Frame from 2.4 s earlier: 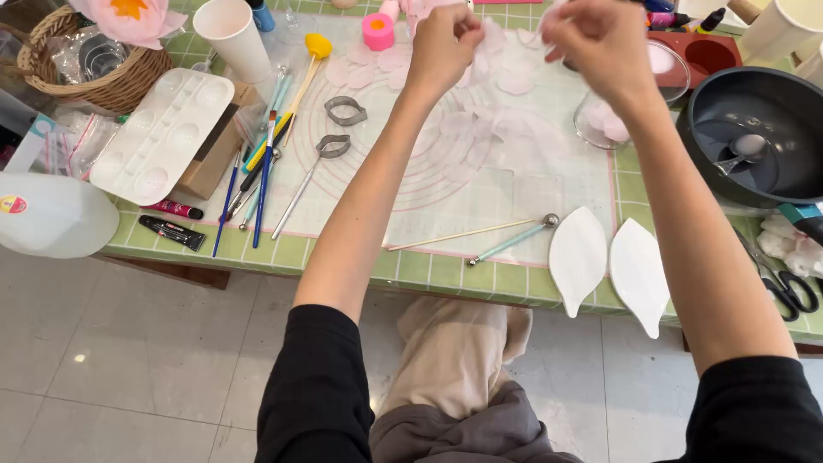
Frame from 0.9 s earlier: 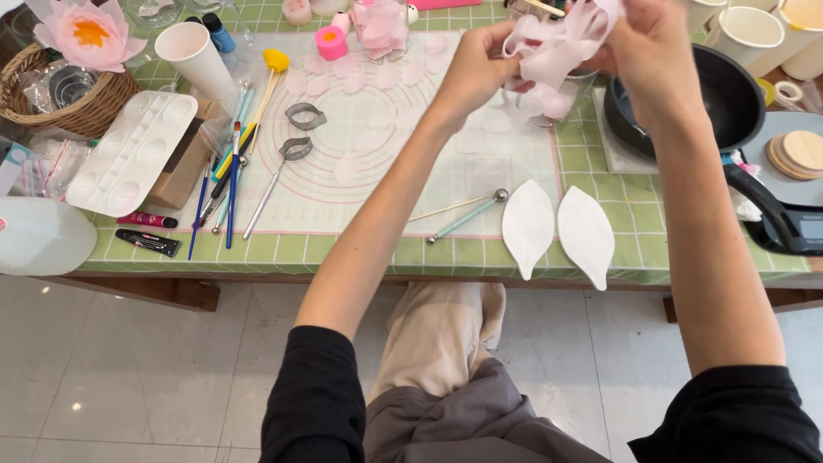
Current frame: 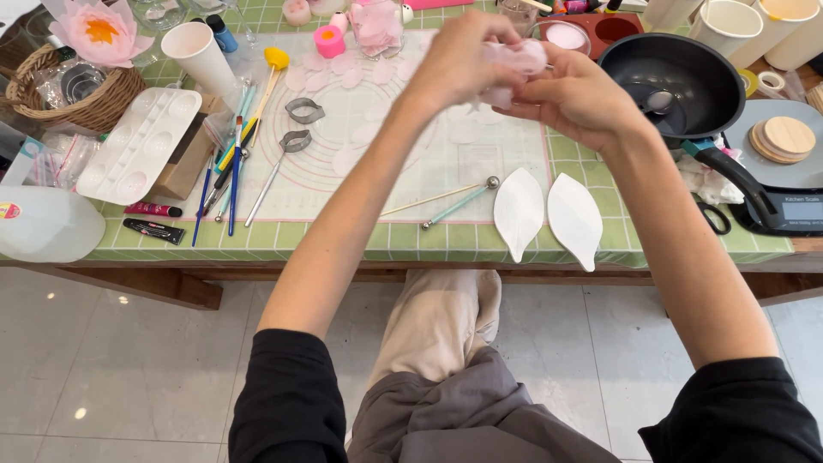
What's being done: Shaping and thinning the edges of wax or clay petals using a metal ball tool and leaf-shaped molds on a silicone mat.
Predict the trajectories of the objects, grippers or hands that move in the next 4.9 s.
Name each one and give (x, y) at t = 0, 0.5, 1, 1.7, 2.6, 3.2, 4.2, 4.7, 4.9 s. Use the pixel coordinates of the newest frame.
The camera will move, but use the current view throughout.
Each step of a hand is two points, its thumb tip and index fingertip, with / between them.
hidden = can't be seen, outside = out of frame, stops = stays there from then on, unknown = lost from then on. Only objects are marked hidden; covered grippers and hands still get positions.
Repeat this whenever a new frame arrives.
pale pink wax sheet scraps: (514, 64) (525, 95) (493, 215) (504, 282) stops
left hand: (517, 84)/(517, 40) (521, 91)/(511, 77) (474, 202)/(481, 199) (484, 276)/(487, 268) (471, 270)/(475, 262) (467, 268)/(472, 259) (500, 273)/(496, 257) (485, 267)/(484, 264) (482, 268)/(482, 263)
right hand: (524, 82)/(508, 61) (544, 65)/(508, 76) (512, 201)/(494, 200) (521, 266)/(505, 268) (510, 272)/(505, 271) (511, 272)/(508, 270) (521, 267)/(500, 265) (522, 265)/(505, 264) (525, 266)/(508, 264)

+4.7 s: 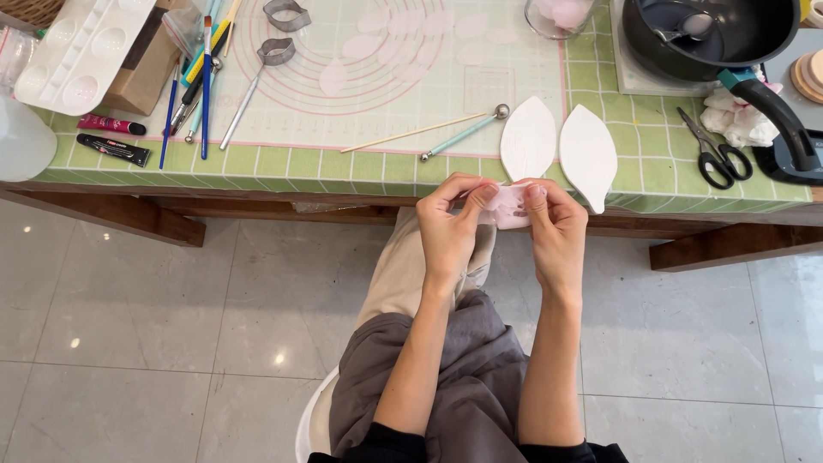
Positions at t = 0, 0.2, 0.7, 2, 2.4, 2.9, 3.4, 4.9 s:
pale pink wax sheet scraps: (508, 206) (507, 207) (524, 191) (499, 193) (505, 196) (508, 198) (506, 197) (495, 186)
left hand: (494, 187)/(493, 184) (491, 187)/(492, 183) (492, 187)/(506, 180) (496, 192)/(491, 171) (500, 196)/(496, 178) (493, 196)/(490, 178) (488, 196)/(485, 178) (466, 190)/(458, 172)
right hand: (534, 187)/(515, 187) (538, 187)/(518, 186) (569, 181)/(534, 175) (517, 198)/(515, 176) (534, 188)/(525, 180) (541, 189)/(531, 182) (545, 189)/(533, 186) (570, 183)/(558, 178)

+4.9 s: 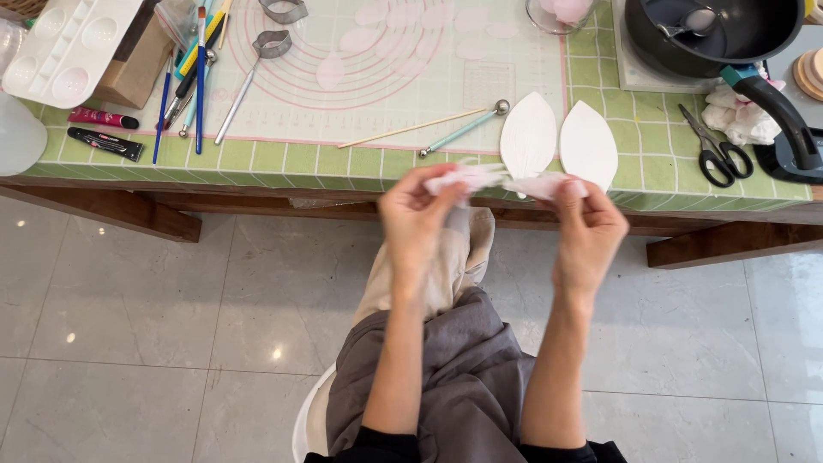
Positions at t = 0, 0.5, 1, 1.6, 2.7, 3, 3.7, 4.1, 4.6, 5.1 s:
pale pink wax sheet scraps: (495, 181) (496, 183) (493, 172) (499, 158) (651, 11) stops
white leaf-shaped mold: (529, 135) (529, 135) (529, 135) (529, 135) (529, 135) (529, 135) (529, 135) (581, 53) (513, 100) (504, 101)
teal-handled metal ball tool: (463, 130) (463, 130) (463, 130) (463, 130) (463, 130) (463, 130) (437, 140) (416, 140) stops
left hand: (465, 186)/(458, 168) (494, 193)/(478, 154) (482, 176)/(467, 145) (494, 183)/(495, 148) (396, 156)/(395, 147) (342, 134)/(340, 128) (430, 149)/(423, 145) (330, 104)/(335, 91) (310, 63)/(320, 50) (312, 62)/(326, 54)
right hand: (572, 180)/(559, 175) (513, 189)/(534, 155) (508, 179)/(497, 170) (491, 170)/(505, 137) (648, 35)/(648, 29) (534, 190)/(556, 139) (529, 190)/(536, 169) (629, 26)/(611, 36) (510, 133)/(511, 120) (505, 139)/(501, 136)

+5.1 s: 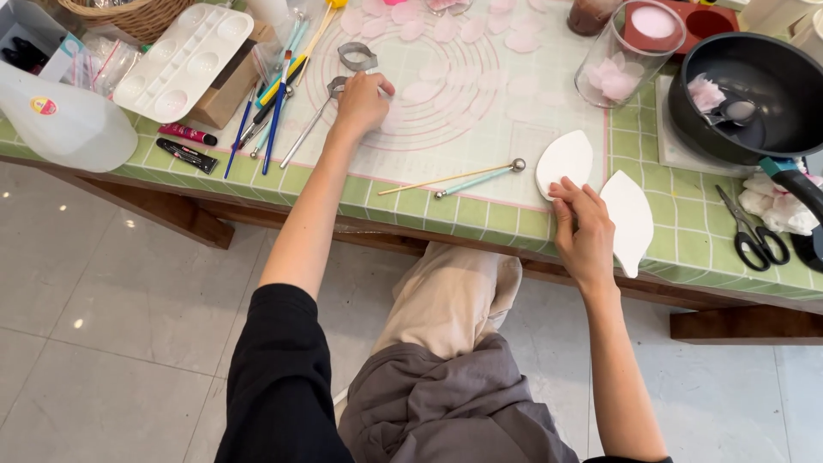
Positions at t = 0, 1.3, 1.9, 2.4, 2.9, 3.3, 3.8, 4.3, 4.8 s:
white leaf-shaped mold: (564, 163) (582, 174) (636, 188) (636, 188) (636, 188) (636, 188) (636, 188) (636, 188) hidden
white leaf-shaped mold: (628, 220) (628, 220) (628, 220) (628, 220) (628, 220) (628, 214) (657, 151) (568, 168) (567, 168)
pale pink wax petal: hidden (389, 119) (560, 186) (556, 186) (553, 184) (554, 186) hidden hidden hidden
left hand: (378, 102)/(391, 97) (395, 98)/(391, 95) (574, 166)/(573, 166) (565, 172)/(565, 168) (563, 168)/(558, 157) (583, 145)/(579, 131) (631, 146)/(610, 114) (561, 150)/(555, 136) (555, 157)/(553, 143)
right hand: (556, 198)/(552, 194) (546, 216)/(555, 186) (607, 218)/(600, 203) (557, 226)/(562, 207) (555, 227)/(559, 206) (609, 231)/(677, 203) (691, 169)/(721, 152) (582, 187)/(600, 167) (579, 190)/(597, 170)

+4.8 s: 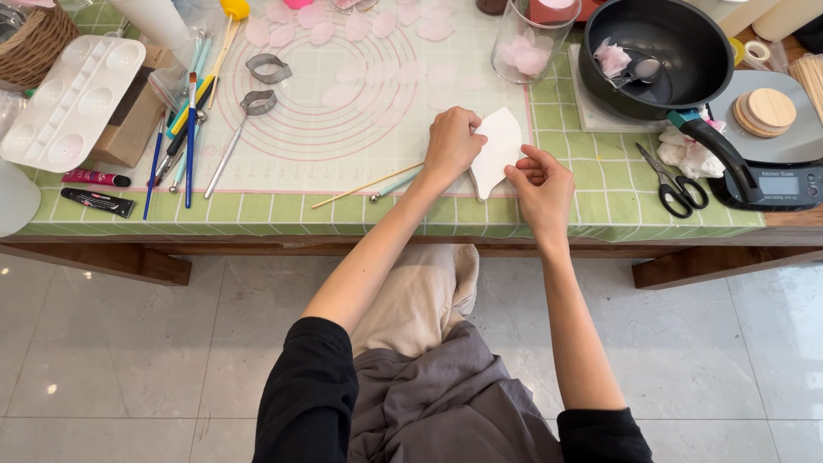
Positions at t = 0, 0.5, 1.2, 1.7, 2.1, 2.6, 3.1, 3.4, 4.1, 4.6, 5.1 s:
white leaf-shaped mold: hidden hidden hidden hidden hidden (478, 155) (488, 144) (494, 138) (503, 129) (500, 131) (490, 139)
white leaf-shaped mold: (495, 149) (499, 136) (502, 133) (502, 136) (500, 135) (501, 131) stops
left hand: (482, 140)/(478, 126) (482, 198)/(487, 189) (494, 188)/(492, 173) (485, 186)/(505, 159) (495, 184)/(497, 163) (505, 190)/(501, 155) (492, 160)/(503, 144) (502, 175)/(509, 138) (480, 163)/(492, 148) (486, 156)/(493, 146) (492, 165)/(499, 143)
right hand: (508, 169)/(521, 147) (510, 186)/(505, 173) (503, 180)/(504, 171) (503, 175)/(508, 163) (505, 176)/(504, 161) (513, 171)/(513, 158) (511, 174)/(515, 143) (521, 161)/(516, 148) stops

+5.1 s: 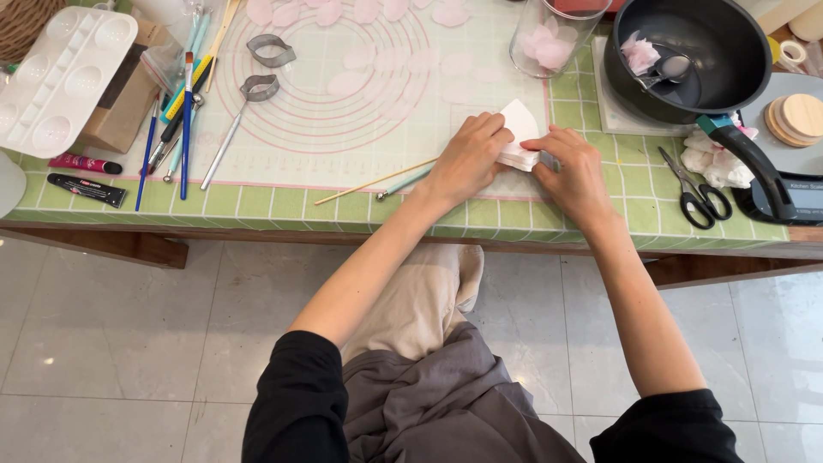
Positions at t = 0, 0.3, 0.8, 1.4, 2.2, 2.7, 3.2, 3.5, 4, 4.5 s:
white leaf-shaped mold: (517, 163) (520, 166) (517, 161) (516, 157) hidden hidden hidden (499, 180) (500, 182) (511, 191)
white leaf-shaped mold: (519, 129) (521, 127) (521, 124) (518, 119) (515, 127) (515, 131) (517, 137) (516, 142) stops
left hand: (503, 165)/(512, 143) (514, 167)/(514, 146) (509, 161)/(510, 139) (510, 160)/(514, 141) (509, 164)/(519, 153) (514, 177)/(511, 168) (506, 169)/(500, 164) (510, 205)/(507, 176) (514, 162)/(516, 159) (507, 175)/(505, 175)
right hand: (536, 163)/(527, 144) (530, 166)/(524, 142) (539, 159)/(525, 140) (527, 157)/(521, 136) (522, 178)/(528, 148) (524, 166)/(530, 164) (536, 179)/(532, 184) (516, 184)/(509, 195) (516, 187)/(506, 196) (522, 192)/(515, 196)

